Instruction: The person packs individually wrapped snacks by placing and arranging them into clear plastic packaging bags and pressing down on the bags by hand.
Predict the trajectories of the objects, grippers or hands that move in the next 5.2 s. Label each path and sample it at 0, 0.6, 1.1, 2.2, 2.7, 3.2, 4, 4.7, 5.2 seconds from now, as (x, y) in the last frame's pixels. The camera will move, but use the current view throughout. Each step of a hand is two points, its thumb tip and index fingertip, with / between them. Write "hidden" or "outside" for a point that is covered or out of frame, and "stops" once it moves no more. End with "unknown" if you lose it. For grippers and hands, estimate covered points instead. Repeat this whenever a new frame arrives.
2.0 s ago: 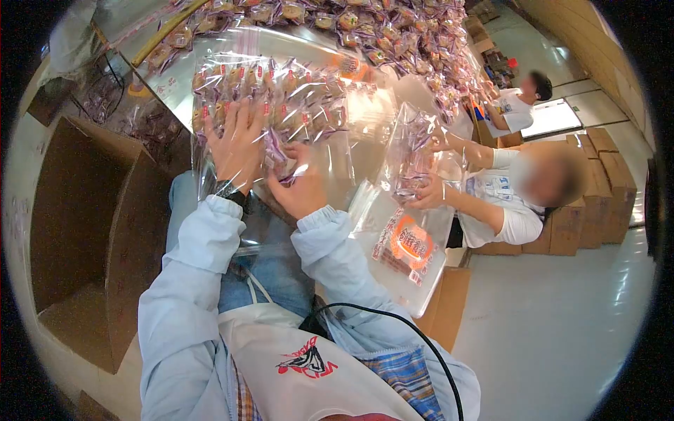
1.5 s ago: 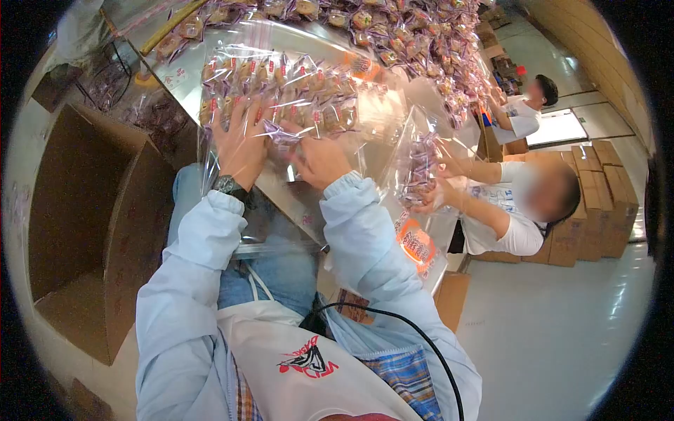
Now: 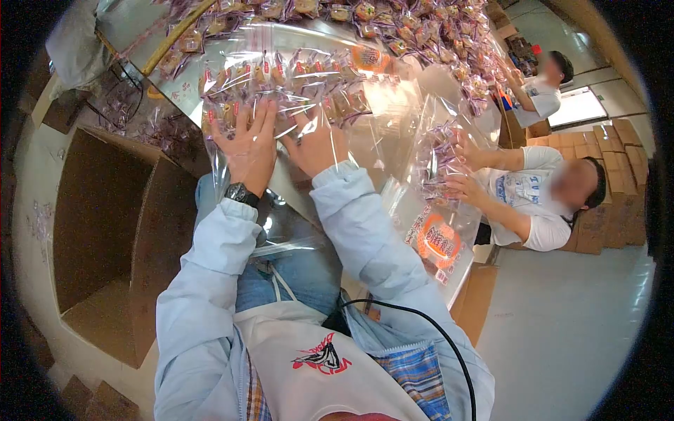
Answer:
purple-edged wrapped snack: (295, 119) (284, 114) (290, 111) hidden hidden hidden hidden (315, 131) (318, 155)
left hand: (268, 133)/(271, 104) (265, 135)/(268, 104) (279, 137)/(280, 96) (284, 126)/(282, 96) (288, 137)/(281, 103) (286, 136)/(290, 108) (299, 122)/(299, 101) (289, 124)/(293, 103) (277, 130)/(282, 93)
right hand: (288, 138)/(294, 108) (288, 132)/(283, 102) (303, 133)/(290, 88) (305, 118)/(310, 101) (307, 123)/(307, 110) (324, 118)/(338, 94) (320, 115)/(324, 97) (308, 117)/(311, 88) (308, 160)/(326, 126)

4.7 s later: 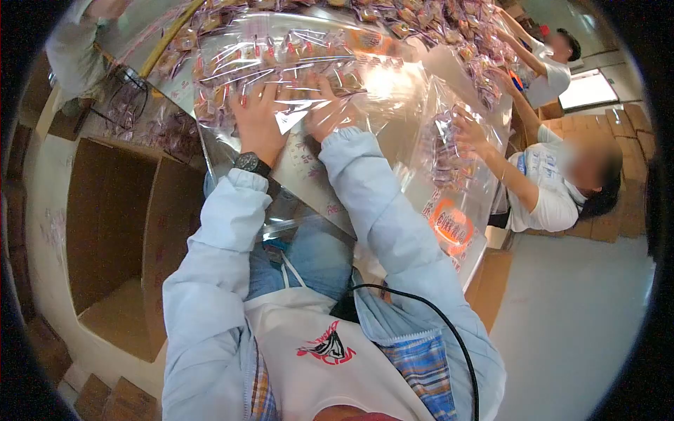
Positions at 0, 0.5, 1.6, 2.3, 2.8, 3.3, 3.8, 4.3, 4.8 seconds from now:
clear plastic bag with rows of snacks: (279, 118) (278, 124) (274, 121) (268, 124) (274, 120) (273, 109) (270, 109) (271, 104) (276, 98)
purple-edged wrapped snack: (316, 118) (319, 142) (288, 104) (285, 105) (293, 94) (296, 88) hidden hidden hidden
left hand: (288, 112)/(290, 91) (276, 119)/(278, 82) (270, 121)/(268, 106) (268, 101)/(260, 78) (285, 110)/(276, 74) (285, 99)/(278, 70) (277, 96)/(273, 75) (273, 97)/(277, 71) (276, 84)/(277, 60)
right hand: (308, 104)/(309, 75) (310, 147)/(327, 112) (283, 119)/(296, 91) (284, 111)/(282, 88) (300, 108)/(291, 78) (295, 105)/(297, 75) (290, 99)/(296, 75) (292, 99)/(291, 74) (289, 83)/(293, 59)

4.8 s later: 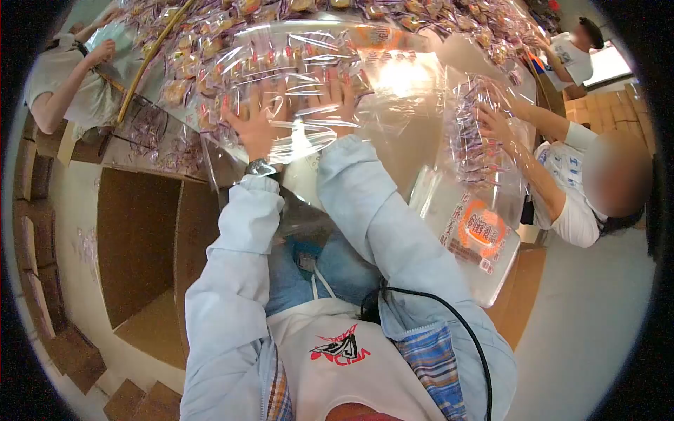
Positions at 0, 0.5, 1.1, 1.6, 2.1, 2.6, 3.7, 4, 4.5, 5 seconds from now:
clear plastic bag with rows of snacks: (291, 120) (292, 119) (289, 116) (288, 120) (289, 129) (291, 131) (307, 151) (304, 144) (309, 149) (312, 142)
left hand: (288, 107)/(285, 81) (289, 105)/(282, 80) (242, 118)/(236, 95) (235, 119)/(231, 96) (243, 122)/(226, 96) (234, 125)/(228, 102) (253, 149)/(240, 120) (247, 148)/(246, 118) (287, 161)/(282, 124) (284, 146)/(289, 112)
right hand: (302, 101)/(303, 76) (308, 107)/(305, 87) (282, 111)/(273, 83) (279, 102)/(274, 85) (287, 117)/(281, 93) (262, 131)/(262, 104) (310, 145)/(312, 109) (301, 146)/(292, 115) (304, 144)/(297, 118) (303, 136)/(307, 111)

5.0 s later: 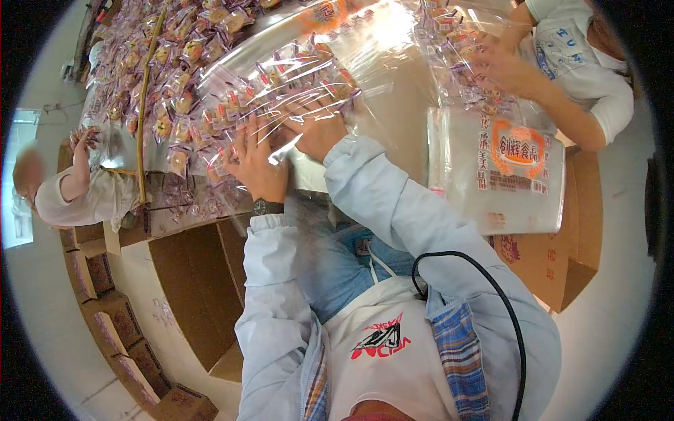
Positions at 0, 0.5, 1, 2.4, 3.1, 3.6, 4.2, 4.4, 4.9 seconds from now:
clear plastic bag with rows of snacks: (297, 132) (303, 135) (303, 141) (296, 151) (287, 145) (289, 146) stops
left hand: (277, 147)/(262, 116) (291, 149)/(265, 116) (291, 133)/(280, 110) (298, 195)/(269, 171) (285, 181)/(250, 160) (286, 188)/(256, 167) (283, 186)/(255, 168) (277, 187)/(248, 172) (282, 184)/(242, 171)
right hand: (285, 130)/(275, 107) (324, 174)/(306, 139) (309, 127)/(296, 106) (314, 175)/(295, 151) (262, 157)/(254, 144) (275, 161)/(254, 136) (291, 155)/(283, 140) (291, 159)/(281, 135) (287, 166)/(284, 131)

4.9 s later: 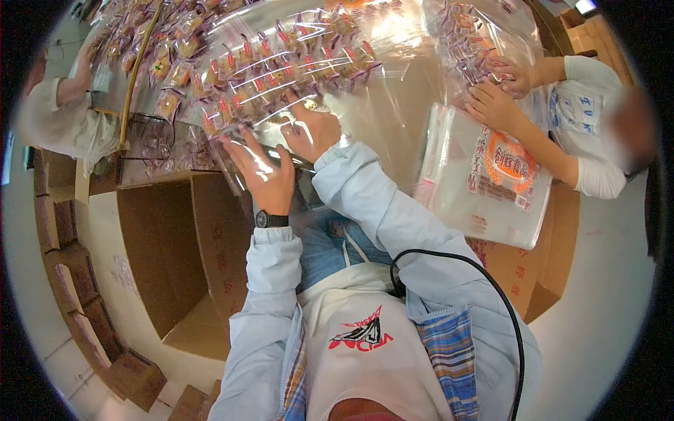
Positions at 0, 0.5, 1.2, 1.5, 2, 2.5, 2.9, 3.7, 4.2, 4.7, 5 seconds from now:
clear plastic bag with rows of snacks: (297, 112) (298, 111) (306, 111) (306, 111) (301, 109) (295, 108) (295, 108) (295, 105) (299, 111) (300, 96) (299, 101)
left hand: (278, 146)/(240, 126) (278, 146)/(240, 125) (277, 145)/(242, 125) (279, 146)/(243, 127) (273, 142)/(239, 118) (277, 145)/(237, 124) (263, 209)/(227, 209) (231, 184)/(225, 174) (266, 232)/(271, 223) (260, 241)/(262, 241) (273, 212)/(269, 211)
right hand: (286, 129)/(291, 93) (289, 122)/(288, 93) (283, 122)/(291, 81) (289, 121)/(285, 82) (290, 122)/(286, 89) (288, 127)/(282, 92) (292, 146)/(272, 124) (261, 151)/(223, 145) (343, 3)/outside outside outside

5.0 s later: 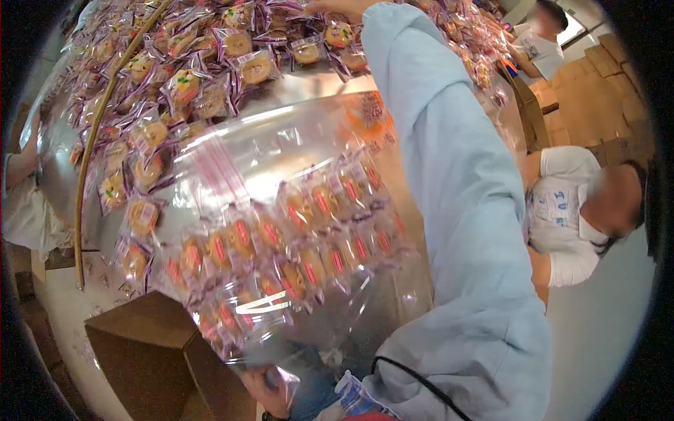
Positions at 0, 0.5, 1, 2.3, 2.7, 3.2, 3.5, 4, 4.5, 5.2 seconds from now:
clear plastic bag with rows of snacks: (307, 282) (294, 291) (298, 294) (308, 292) (305, 287) (306, 277) (303, 300) (314, 319) (311, 311) (317, 297)
handful of purple-edged wrapped snacks: hidden hidden (336, 25) (294, 31) (293, 23) (394, 2) (496, 306) outside (380, 363) (375, 316)
left hand: (275, 372)/(270, 371) (275, 364)/(269, 360) (275, 367)/(270, 366) (279, 360)/(275, 358) (277, 361)/(273, 360) (268, 358)/(266, 358) (243, 386)/(221, 365) (278, 399)/(276, 396) (295, 402)/(251, 403) (309, 402)/(302, 396)
right hand: (313, 9)/outside (311, 43)/outside (330, 51)/(347, 13) (284, 51)/outside (290, 43)/(293, 0) (367, 28)/outside (493, 339)/(533, 245) outside (378, 362)/(369, 360) (368, 318)/(375, 307)

